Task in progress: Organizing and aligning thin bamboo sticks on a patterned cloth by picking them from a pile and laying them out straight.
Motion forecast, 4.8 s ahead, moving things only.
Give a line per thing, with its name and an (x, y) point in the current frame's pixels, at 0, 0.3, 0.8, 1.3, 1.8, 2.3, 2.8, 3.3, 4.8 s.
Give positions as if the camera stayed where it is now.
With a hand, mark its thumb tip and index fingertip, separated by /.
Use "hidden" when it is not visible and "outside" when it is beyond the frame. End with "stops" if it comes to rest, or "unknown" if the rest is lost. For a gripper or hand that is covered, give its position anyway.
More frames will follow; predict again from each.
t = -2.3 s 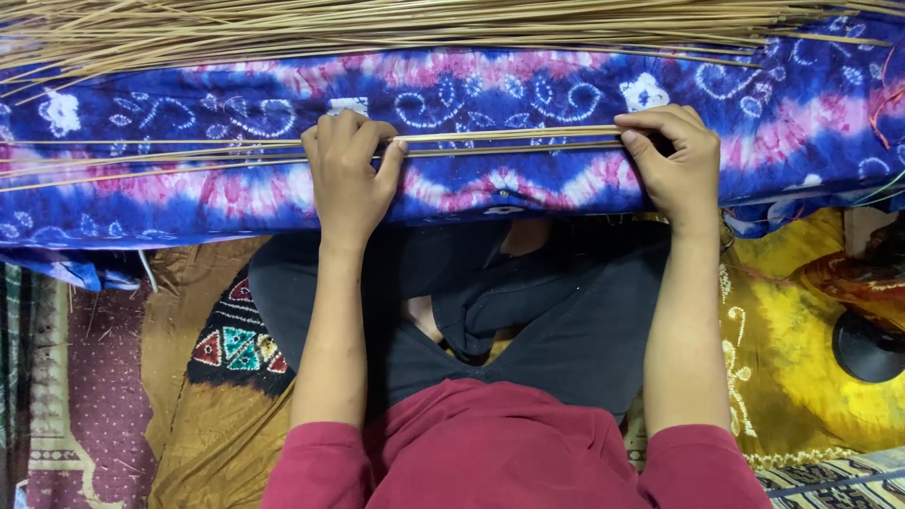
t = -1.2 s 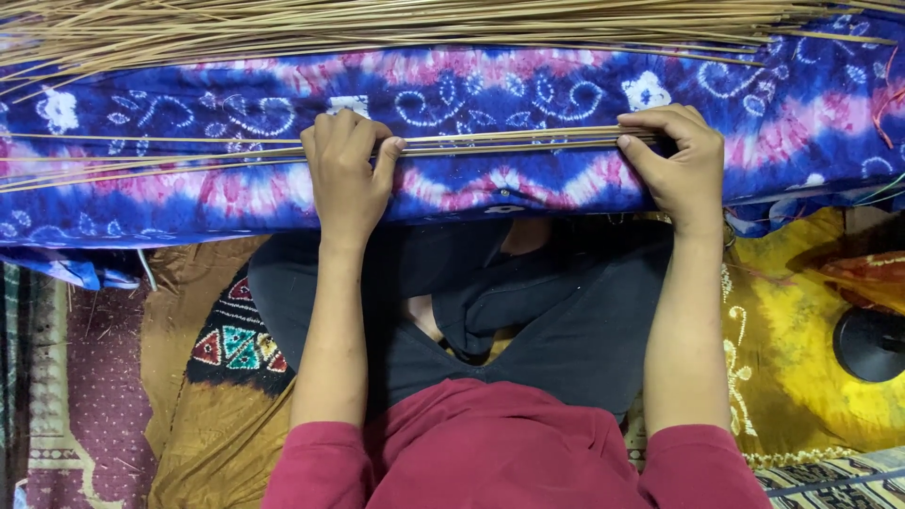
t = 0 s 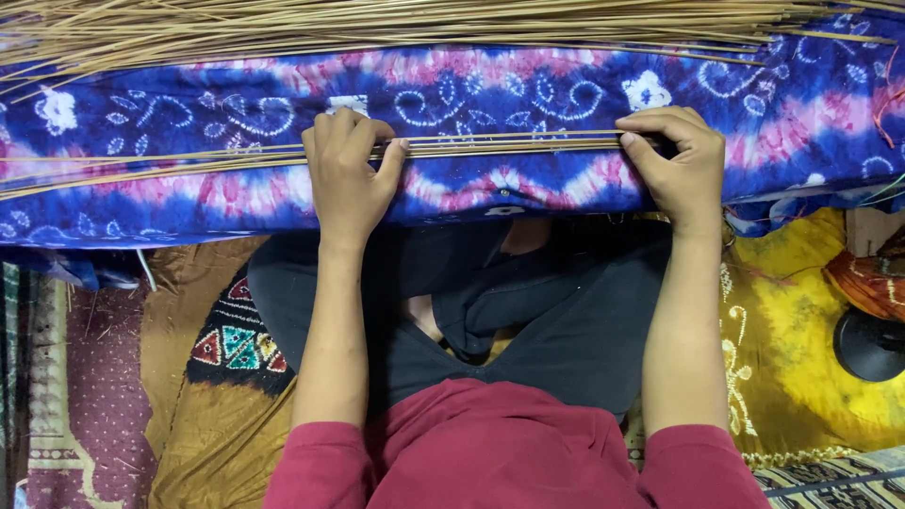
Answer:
single thin bamboo stick: hidden hidden hidden hidden hidden (428, 54) (429, 52) (444, 60) (492, 131)
left hand: (408, 138)/(392, 143) (423, 157)/(399, 149) (425, 155)/(398, 153) (417, 142)/(394, 145) (432, 93)/(433, 74) (448, 50)/(446, 43) (455, 57)/(452, 52) (455, 40)/(443, 52) (408, 138)/(401, 150)
right hand: (622, 134)/(619, 127) (603, 153)/(607, 136) (621, 149)/(611, 137) (645, 126)/(619, 119) (657, 91)/(642, 68) (602, 78)/(598, 50) (610, 72)/(601, 51) (613, 59)/(618, 60) (613, 126)/(573, 118)

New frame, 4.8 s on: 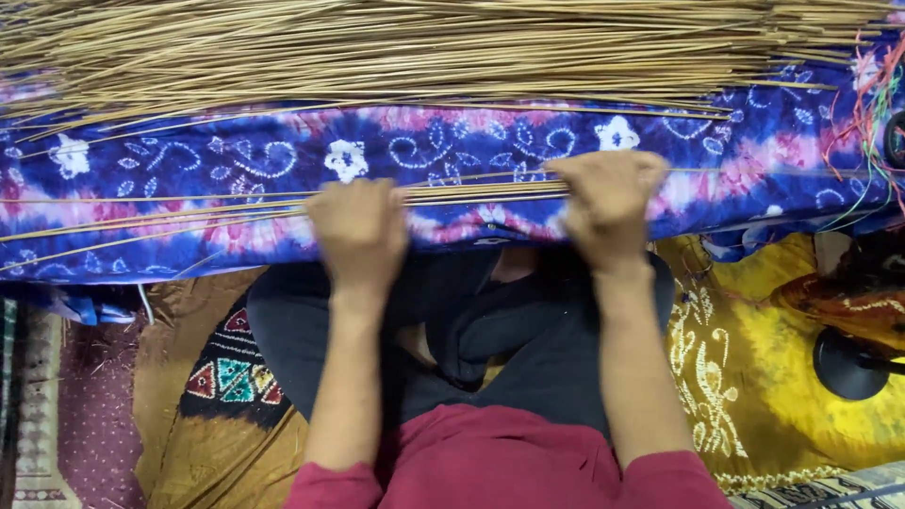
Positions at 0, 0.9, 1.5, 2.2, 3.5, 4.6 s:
single thin bamboo stick: (474, 177) (490, 222) (553, 240) (512, 221) (527, 215) (356, 242)
left hand: (399, 184)/(392, 195) (384, 230)/(379, 237) (442, 242)/(433, 254) (363, 241)/(356, 253) (392, 241)/(382, 261) (462, 223)/(458, 225)
right hand: (580, 170)/(545, 164) (533, 216)/(533, 214) (511, 236)/(514, 243) (578, 215)/(575, 217) (571, 208)/(573, 213) (548, 209)/(549, 207)

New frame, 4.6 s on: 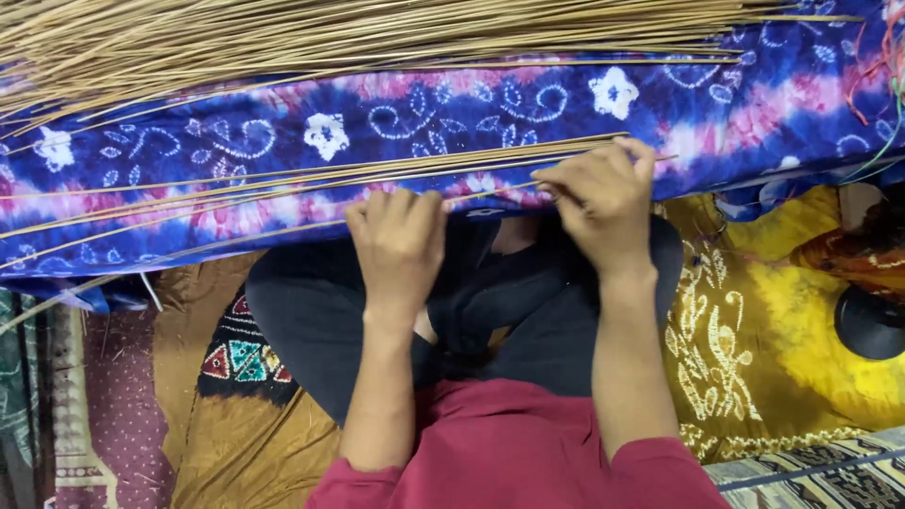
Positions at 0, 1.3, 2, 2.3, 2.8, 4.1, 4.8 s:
single thin bamboo stick: (332, 222) (309, 188) hidden hidden hidden hidden hidden
left hand: (445, 198)/(440, 200) (367, 163)/(353, 171) (372, 166)/(357, 174) (368, 167)/(354, 174) (363, 163)/(349, 173) (371, 172)/(354, 175) (373, 173)/(352, 178)
right hand: (539, 180)/(539, 177) (587, 139)/(594, 145) (595, 138)/(592, 134) (586, 148)/(589, 136) (595, 135)/(597, 136) (592, 154)/(581, 138) (587, 156)/(596, 130)

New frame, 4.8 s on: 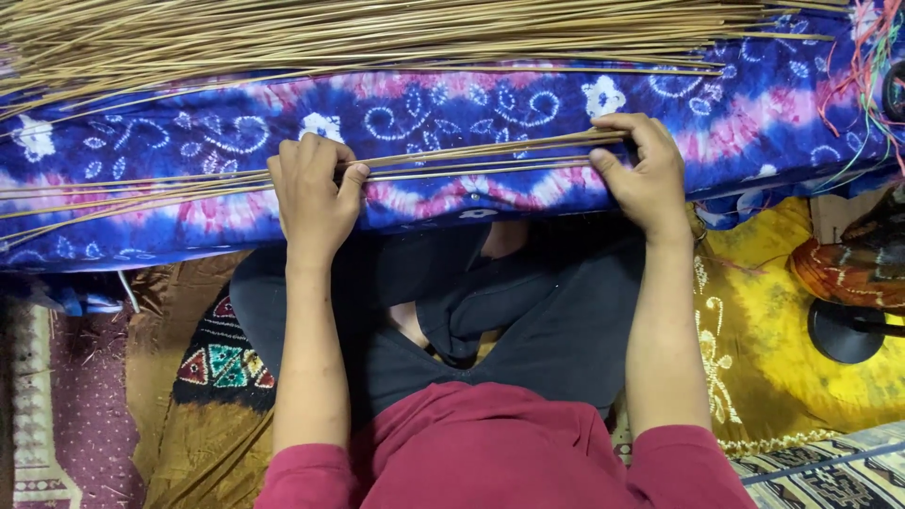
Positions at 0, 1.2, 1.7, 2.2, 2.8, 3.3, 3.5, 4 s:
small bundle of thin bamboo sticks: (308, 174) (305, 175) (309, 172) (322, 150) (314, 156) (309, 156) (305, 159) (301, 159)
left hand: (371, 167)/(351, 171) (384, 175)/(358, 174) (383, 166)/(358, 165) (405, 151)/(360, 146) (392, 153)/(369, 158) (394, 149)/(377, 145) (395, 154)/(377, 154) (401, 156)/(375, 157)
right hand: (585, 152)/(593, 126) (568, 169)/(576, 158) (576, 152)/(589, 141) (604, 136)/(629, 101) (666, 77)/(599, 76) (628, 91)/(597, 84) (639, 89)/(609, 84) (554, 151)/(549, 141)

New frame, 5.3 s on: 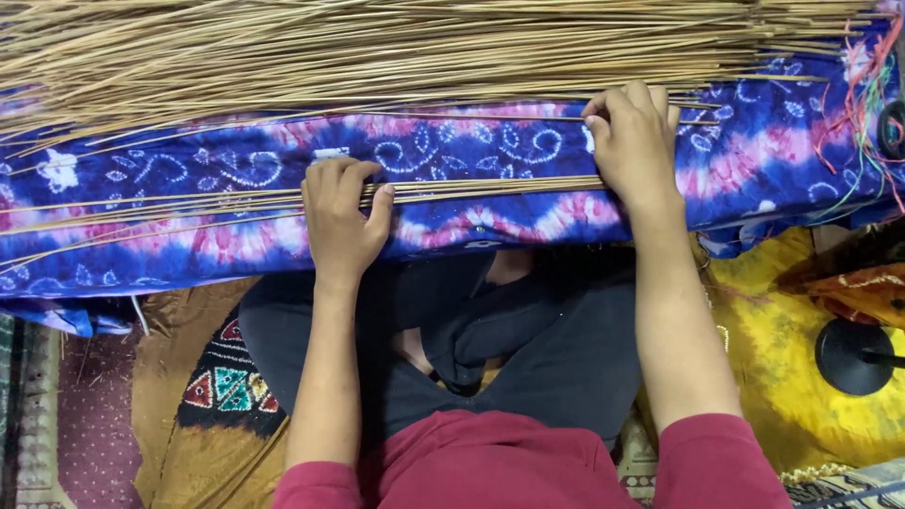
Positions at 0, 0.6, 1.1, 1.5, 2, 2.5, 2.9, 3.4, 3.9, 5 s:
single thin bamboo stick: (403, 115) (412, 172) (419, 174) (427, 184) (453, 212) (473, 229) (447, 235) (478, 229) (459, 229) (522, 244)
left hand: (387, 187)/(377, 170) (388, 181)/(369, 173) (386, 177)/(368, 185) (389, 188)/(377, 188) (433, 211)/(419, 215) (420, 236)/(413, 242) (330, 248)/(324, 260) (382, 243)/(364, 262) (354, 246)/(336, 264) (435, 257)/(426, 265)
right hand: (592, 118)/(590, 119) (624, 140)/(625, 157) (563, 152)/(567, 157) (471, 175)/(474, 179) (486, 200)/(480, 207) (478, 223)/(467, 230) (532, 226)/(526, 232) (542, 218)/(536, 228) (544, 211)/(540, 224) (480, 245)/(476, 255)

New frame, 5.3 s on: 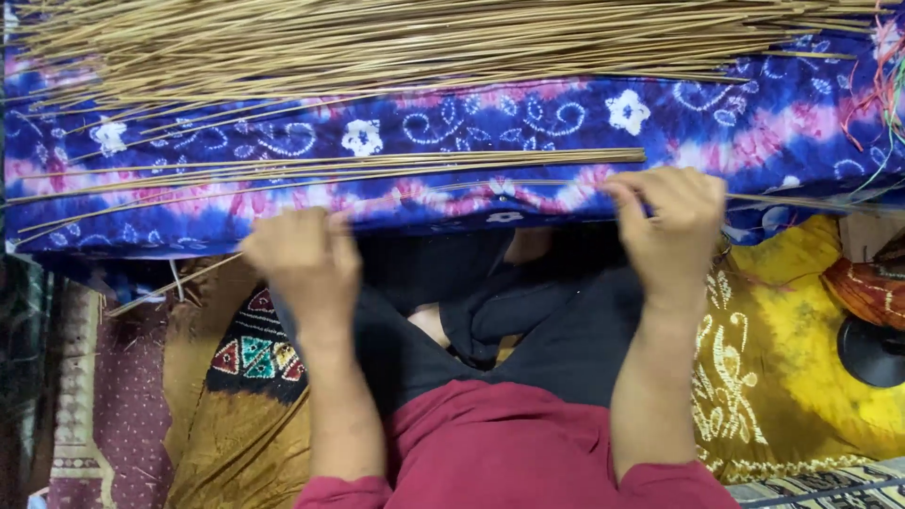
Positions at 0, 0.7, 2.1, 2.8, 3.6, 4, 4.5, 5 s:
small bundle of thin bamboo sticks: (334, 168) (334, 168) (334, 168) (335, 176) (338, 185) (339, 186) (348, 191) (337, 188)
single thin bamboo stick: (516, 182) (515, 226) (360, 222) hidden hidden hidden hidden hidden
left hand: (346, 207)/(332, 221) (470, 232)/(465, 233) (358, 217)/(343, 235) (401, 177)/(390, 177) (412, 183)/(387, 182) (412, 186)/(387, 182) (456, 182)/(445, 180) (455, 177)/(452, 178)
right hand: (602, 180)/(607, 187) (499, 223)/(506, 223) (584, 187)/(586, 193) (586, 158)/(588, 159) (584, 170)/(587, 162) (640, 184)/(623, 131) (650, 140)/(604, 124) (601, 164)/(591, 150)

